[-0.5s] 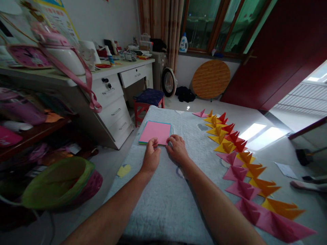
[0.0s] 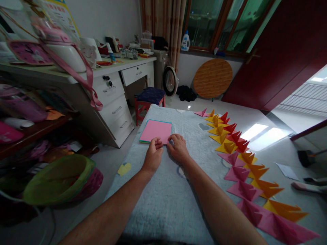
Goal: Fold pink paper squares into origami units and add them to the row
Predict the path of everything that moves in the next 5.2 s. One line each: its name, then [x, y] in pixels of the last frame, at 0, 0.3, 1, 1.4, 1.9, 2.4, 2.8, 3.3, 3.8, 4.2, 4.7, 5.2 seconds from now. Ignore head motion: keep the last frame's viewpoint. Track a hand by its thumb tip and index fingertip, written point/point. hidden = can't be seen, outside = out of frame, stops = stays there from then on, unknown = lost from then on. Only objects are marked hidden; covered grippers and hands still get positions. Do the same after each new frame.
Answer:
left hand: [162, 149]/[160, 139] [162, 149]/[161, 139] [164, 151]/[161, 141] [166, 151]/[162, 141] [164, 150]/[166, 142] [163, 150]/[165, 142] [163, 150]/[165, 142] [163, 150]/[165, 142] [163, 146]/[164, 142] [162, 149]/[165, 142] [168, 142]/[167, 141] [164, 136]/[165, 137]
right hand: [169, 144]/[167, 141] [168, 144]/[167, 141] [167, 144]/[166, 141] [171, 142]/[168, 141] [169, 142]/[168, 140] [169, 143]/[168, 139] [170, 142]/[170, 136] [167, 145]/[169, 136] [169, 144]/[170, 135] [171, 144]/[170, 138] [173, 145]/[169, 138] [175, 141]/[176, 129]

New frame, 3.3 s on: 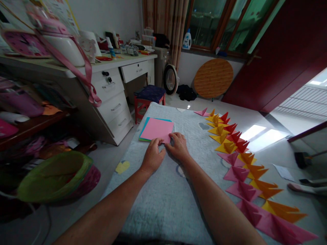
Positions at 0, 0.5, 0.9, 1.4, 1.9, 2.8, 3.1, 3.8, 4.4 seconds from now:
pink square paper sheet: [158, 129] [158, 130] [158, 129] [157, 129] [159, 129] [187, 156] [185, 156] [188, 155] [184, 164]
left hand: [162, 149]/[165, 141] [162, 145]/[164, 140] [162, 147]/[165, 141] [167, 141]/[166, 140] [164, 135]/[164, 136] [166, 143]/[172, 141] [168, 142]/[172, 141] [178, 164]/[180, 165] [173, 163]/[175, 153]
right hand: [167, 143]/[168, 135] [169, 142]/[170, 133] [171, 142]/[169, 137] [173, 144]/[169, 136] [174, 140]/[176, 128] [199, 163]/[193, 164] [196, 168]/[190, 168] [198, 165]/[192, 165] [194, 167]/[196, 172]

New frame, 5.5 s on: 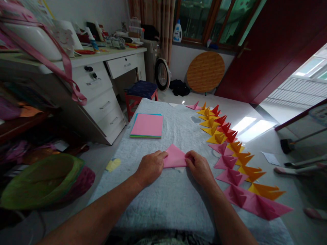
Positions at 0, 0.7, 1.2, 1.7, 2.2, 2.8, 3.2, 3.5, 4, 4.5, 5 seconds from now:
left hand: [161, 161]/[167, 157] [162, 164]/[168, 160] [161, 162]/[168, 157] [161, 162]/[168, 156] [162, 161]/[168, 156] [161, 162]/[169, 155] [163, 162]/[168, 158] [165, 160]/[169, 157] [154, 164]/[163, 158] [153, 179]/[158, 170] [149, 178]/[156, 171]
right hand: [187, 159]/[185, 159] [188, 163]/[187, 162] [188, 161]/[186, 161] [188, 161]/[186, 161] [188, 161]/[186, 161] [188, 161]/[186, 161] [187, 160]/[185, 162] [172, 168]/[167, 160] [165, 181]/[164, 162] [160, 192]/[158, 166] [161, 195]/[158, 168]

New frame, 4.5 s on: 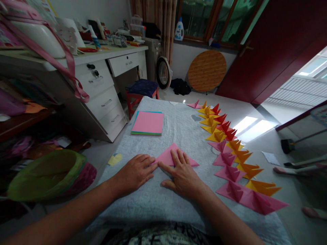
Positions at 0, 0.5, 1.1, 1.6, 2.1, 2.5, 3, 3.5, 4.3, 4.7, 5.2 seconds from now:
left hand: [153, 174]/[158, 166] [150, 173]/[156, 166] [154, 175]/[162, 169] [150, 175]/[159, 169] [147, 174]/[154, 169] [149, 173]/[153, 166] [164, 177]/[168, 169] [154, 174]/[158, 169] [158, 170]/[155, 160] [164, 161]/[163, 144] [162, 160]/[170, 145]
right hand: [160, 186]/[159, 162] [160, 188]/[159, 164] [174, 188]/[172, 165] [189, 183]/[190, 164] [191, 183]/[197, 165] [194, 178]/[199, 162] [166, 181]/[167, 168] [179, 182]/[180, 166] [191, 169]/[193, 161] [183, 152]/[191, 139] [183, 156]/[180, 144]

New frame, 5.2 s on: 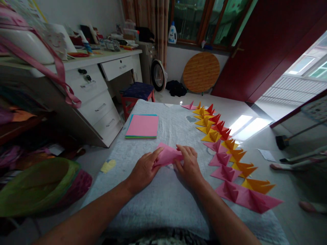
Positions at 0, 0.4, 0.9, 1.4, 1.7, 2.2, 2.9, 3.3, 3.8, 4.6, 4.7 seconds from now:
pink square paper sheet: [166, 155] [170, 151] [172, 154] [158, 151] [166, 158] [170, 159] stops
left hand: [157, 163]/[164, 147] [161, 166]/[168, 155] [155, 163]/[162, 162] [159, 166]/[162, 166] [169, 173]/[170, 174] [168, 170]/[171, 168] [167, 168]/[167, 172] [165, 159]/[166, 155] [163, 159]/[167, 158] [161, 157]/[166, 154] [161, 157]/[165, 154]
right hand: [178, 158]/[175, 146] [185, 158]/[176, 157] [181, 160]/[183, 159] [182, 161]/[175, 156] [185, 162]/[180, 154] [181, 164]/[172, 155] [180, 173]/[169, 166] [181, 161]/[180, 164] [183, 162]/[180, 163] [180, 162]/[176, 160] [180, 162]/[176, 161]

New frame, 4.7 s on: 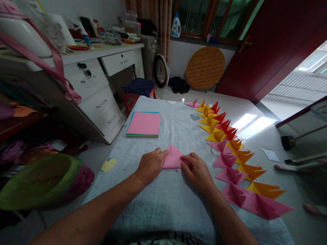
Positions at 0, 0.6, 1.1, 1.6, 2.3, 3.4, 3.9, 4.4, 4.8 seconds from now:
left hand: [163, 157]/[167, 154] [176, 168]/[176, 159] [173, 165]/[176, 156] [173, 165]/[176, 156] [179, 170]/[176, 156] [173, 184]/[174, 162] [157, 190]/[159, 169] [146, 183]/[147, 169] [158, 187]/[162, 168]
right hand: [183, 163]/[179, 161] [183, 163]/[179, 161] [183, 163]/[179, 161] [183, 163]/[179, 159] [183, 161]/[179, 160] [172, 168]/[169, 161] [168, 174]/[165, 165] [162, 184]/[160, 165] [160, 190]/[158, 167]

